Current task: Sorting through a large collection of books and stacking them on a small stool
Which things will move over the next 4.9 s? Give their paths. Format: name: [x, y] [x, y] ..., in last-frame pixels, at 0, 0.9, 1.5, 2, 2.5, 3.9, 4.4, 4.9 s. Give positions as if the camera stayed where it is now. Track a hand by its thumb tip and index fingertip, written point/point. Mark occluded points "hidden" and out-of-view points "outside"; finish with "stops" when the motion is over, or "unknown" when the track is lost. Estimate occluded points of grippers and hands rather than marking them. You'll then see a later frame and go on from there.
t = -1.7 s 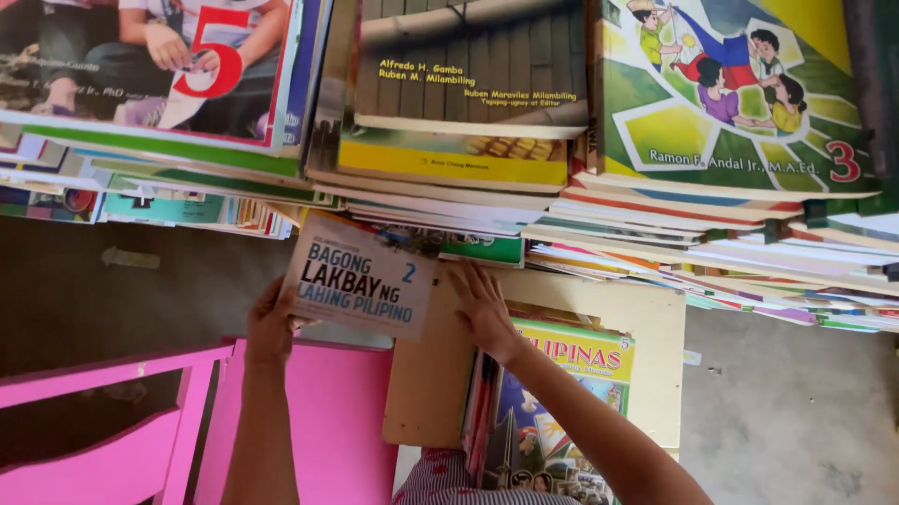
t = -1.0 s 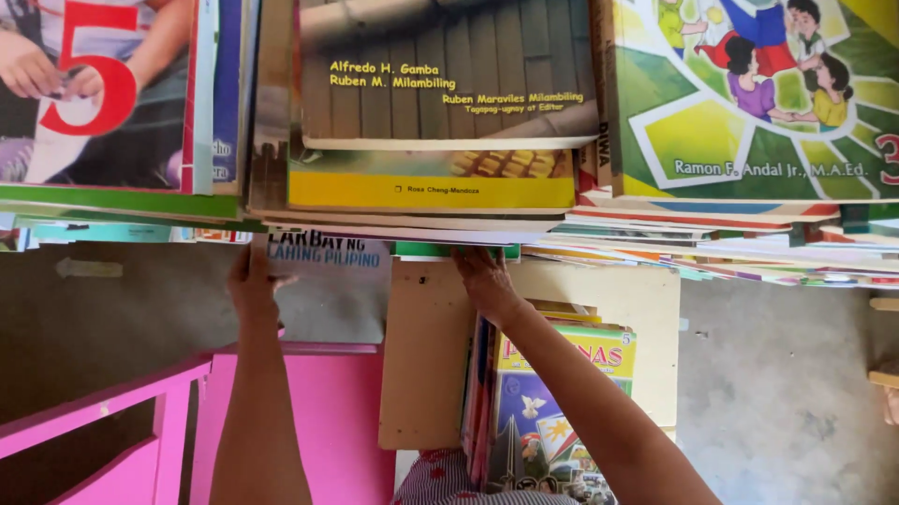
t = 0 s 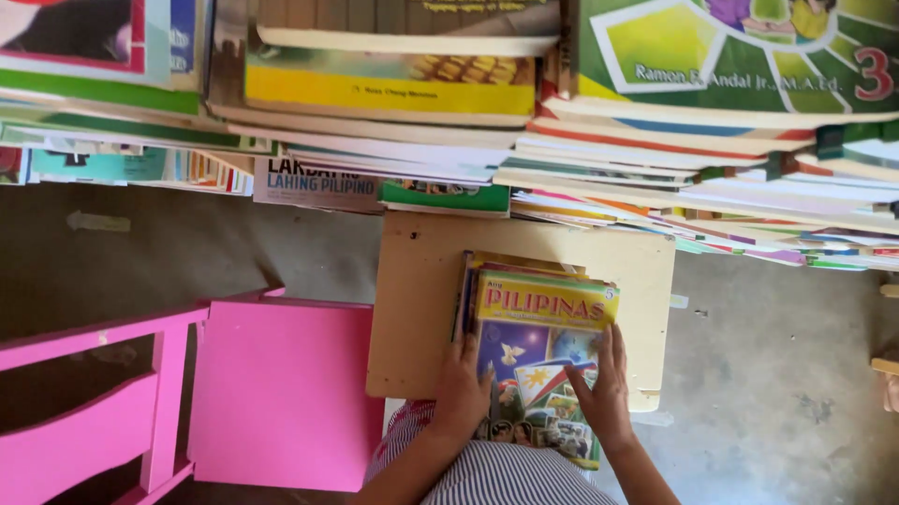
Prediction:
yellow-green Pilipinas book: [539, 368] [524, 356] [480, 345] [368, 226] [324, 179] [317, 167] [317, 167] hidden
Salinlahi 3 book with photo collage cover: hidden hidden [539, 349] [539, 349] [539, 349] [519, 356] [434, 314] [334, 192]
left hand: [488, 369]/[473, 332] [462, 409]/[440, 398] [412, 418]/[406, 397] [340, 290]/[318, 269] [305, 209]/[280, 196] [464, 408]/[448, 398] [381, 360]/[376, 336] [276, 213]/[271, 193]
right hand: [565, 367]/[602, 323] [573, 423]/[581, 415] [539, 407]/[537, 372] [423, 279]/[430, 247] [397, 195]/[404, 163] [551, 386]/[583, 354] [488, 347]/[506, 313] [407, 212]/[408, 187]

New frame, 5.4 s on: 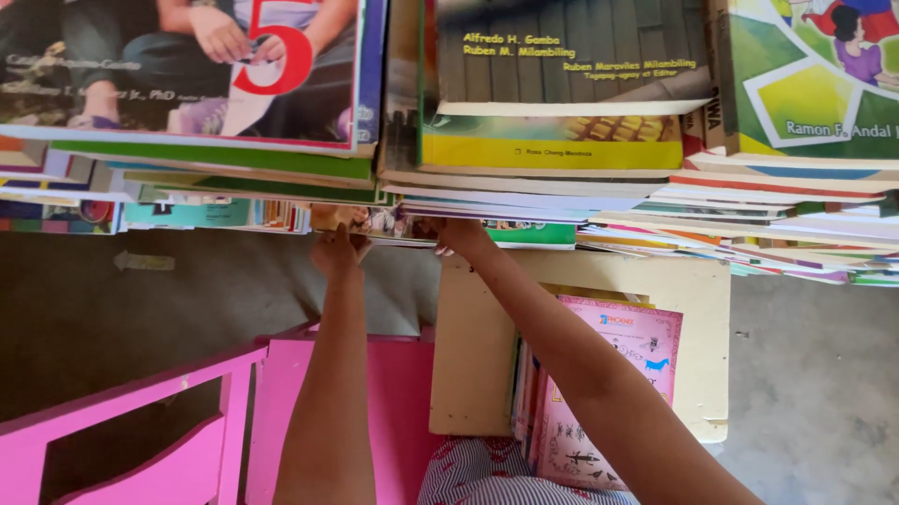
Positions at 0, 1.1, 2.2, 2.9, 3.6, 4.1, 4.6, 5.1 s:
Salinlahi 3 book with photo collage cover: [382, 222] [400, 238] stops
pink Lakbay ng Lahing Pilipino book: [611, 393] [562, 409] [486, 251] [512, 236] [498, 236] [498, 236] hidden hidden
salmon Makabayan 3 book: hidden [680, 396] [680, 396] [680, 396] [603, 402] [529, 369] [505, 322] [513, 238]
left hand: [354, 219]/[352, 228] [490, 468]/[479, 431] [454, 263]/[429, 232] [481, 221]/[481, 202] [522, 451]/[511, 437] [460, 416]/[455, 390] [450, 372]/[445, 344] [456, 229]/[439, 224]
right hand: [433, 221]/[440, 228] [611, 459]/[623, 433] [545, 273]/[567, 243] [612, 311]/[634, 275] [612, 439]/[650, 401] [555, 398]/[588, 355] [545, 352]/[553, 323] [557, 253]/[561, 243]

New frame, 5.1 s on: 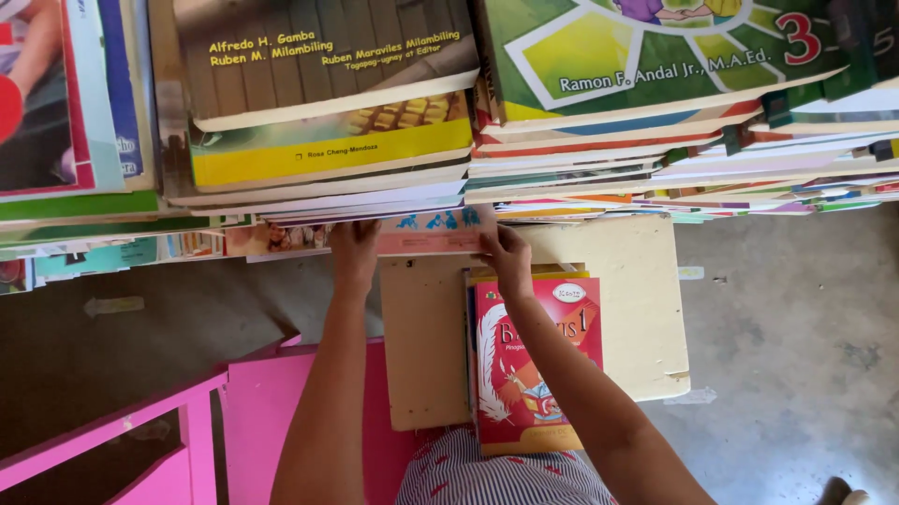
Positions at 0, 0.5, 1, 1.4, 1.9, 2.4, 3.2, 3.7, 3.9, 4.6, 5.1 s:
red Bagwis 1 book: [538, 365] [538, 365] [538, 365] [535, 369] [499, 393] [478, 380] [452, 362] [399, 337] [402, 335] [404, 278] [410, 238]
left hand: [381, 227]/[365, 224] [375, 236]/[363, 236] [408, 285]/[372, 264] [486, 400]/[475, 387] [456, 433]/[452, 405] [435, 420]/[427, 398] [397, 418]/[385, 397] [353, 394]/[344, 367] [357, 395]/[348, 370] [347, 276]/[341, 264] [364, 233]/[351, 225]
right hand: [483, 237]/[490, 226] [492, 234]/[495, 233] [526, 273]/[542, 246] [576, 396]/[591, 367] [539, 429]/[563, 389] [530, 416]/[537, 386] [502, 376]/[498, 357] [458, 345]/[457, 321] [461, 348]/[460, 324] [455, 249]/[468, 225] [448, 225]/[466, 213]

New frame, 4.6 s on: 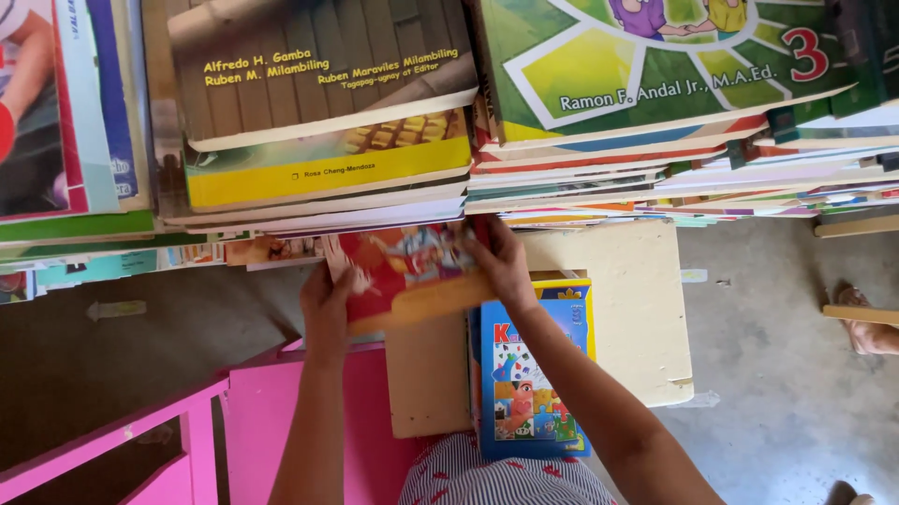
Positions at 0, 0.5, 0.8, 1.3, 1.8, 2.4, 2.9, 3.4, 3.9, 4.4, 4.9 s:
red Bagwis 1 book: [410, 274] [416, 235] [417, 237] [421, 234] [429, 221] [415, 217] [415, 217] hidden hidden hidden hidden
blue puzzle-cover book with red K: [534, 379] [534, 379] [534, 379] [534, 379] [534, 379] [505, 381] [463, 380] [422, 303] [437, 234] [447, 221] [430, 225]
left hand: [354, 270]/[348, 258] [371, 227]/[359, 220] [364, 237]/[346, 227] [381, 242]/[354, 225] [393, 244]/[361, 221] [466, 403]/[458, 395] [426, 408]/[417, 379] [388, 322]/[379, 301] [401, 215]/[373, 189] [392, 217]/[380, 191] [457, 361]/[453, 332]
right hand: [462, 246]/[475, 222] [455, 222]/[474, 211] [457, 243]/[465, 215] [458, 259]/[460, 217] [540, 344]/[549, 302] [548, 398]/[550, 381] [508, 407]/[514, 370] [473, 300]/[480, 270] [481, 268]/[495, 232] [549, 364]/[559, 333] [557, 370]/[577, 350]

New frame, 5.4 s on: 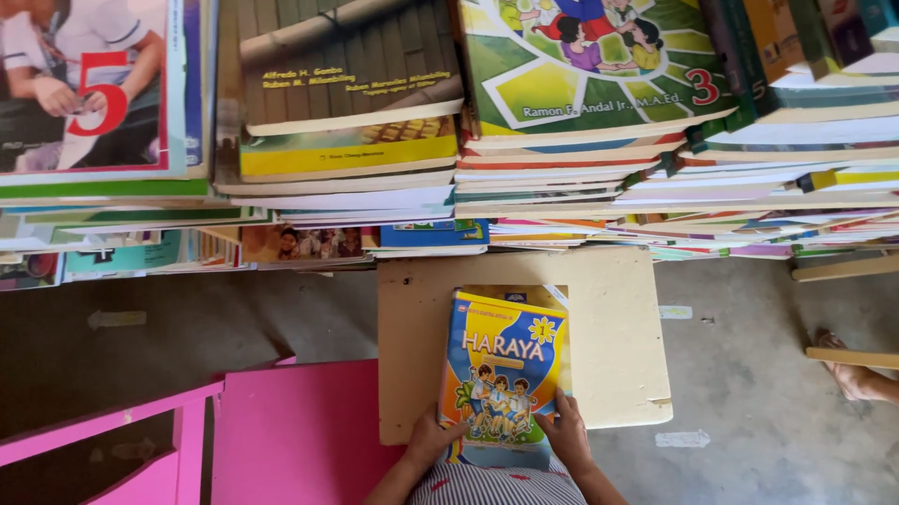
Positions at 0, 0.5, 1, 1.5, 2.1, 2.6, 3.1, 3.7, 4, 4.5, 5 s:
yellow and blue Haraya 1 book: [504, 379] [510, 378] [518, 383] [357, 369] [296, 295] [309, 267] [309, 253] [302, 244] [302, 244] [302, 244] hidden
yellow and orange Filipino 1 book: hidden hidden [436, 373] [436, 373] [436, 373] [436, 373] [436, 373] [469, 382] [466, 391] [314, 378] [284, 278]
left hand: [463, 427]/[450, 410] [467, 435]/[453, 419] [467, 456]/[470, 413] [336, 445]/[318, 418] [257, 352]/[258, 343] [330, 311]/[335, 307] [325, 269]/[329, 261] [336, 277]/[339, 270] [449, 409]/[442, 404] [313, 423]/[330, 406] [289, 327]/[288, 328]
right hand: [537, 416]/[557, 389] [539, 440]/[552, 415] [538, 447]/[558, 418] [432, 384]/[431, 351] [358, 297]/[383, 274] [382, 287]/[389, 260] [531, 364]/[542, 326] [553, 360]/[565, 350] [531, 365]/[540, 348] [413, 333]/[409, 307] [391, 296]/[385, 262]

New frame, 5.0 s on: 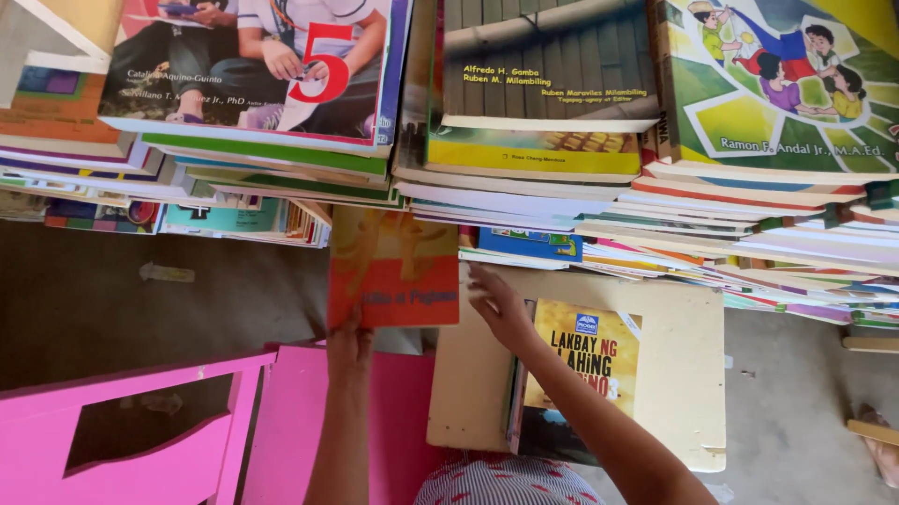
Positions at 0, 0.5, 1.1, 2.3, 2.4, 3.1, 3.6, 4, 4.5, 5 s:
yellow and orange Filipino 1 book: [393, 267] [404, 245] [406, 236] stops
gold and black Lakbay ng Lahing Pilipino 3 book: [579, 382] [579, 382] [581, 387] [492, 367] [490, 356] [493, 306] [508, 258] [506, 251] [501, 253] [496, 247]
white and red Pintig 1 book: hidden hidden hidden [604, 380] [604, 380] [604, 380] [604, 380] [604, 380] [594, 385] [583, 397]
left hand: [354, 310]/[352, 312] [367, 247]/[356, 240] [408, 270]/[406, 274] [441, 442]/[425, 406] [440, 427]/[421, 393] [455, 356]/[441, 325] [461, 231]/[441, 214] [457, 228]/[439, 212] [447, 225]/[437, 218] [481, 393]/[470, 369]
right hand: [471, 301]/[471, 267] [564, 393]/[575, 360] [607, 394]/[637, 377] [547, 435]/[560, 391] [546, 418]/[559, 375] [554, 348]/[564, 316] [579, 391]/[601, 369] [588, 390]/[610, 373] [584, 390]/[598, 393] [571, 428]/[583, 406]

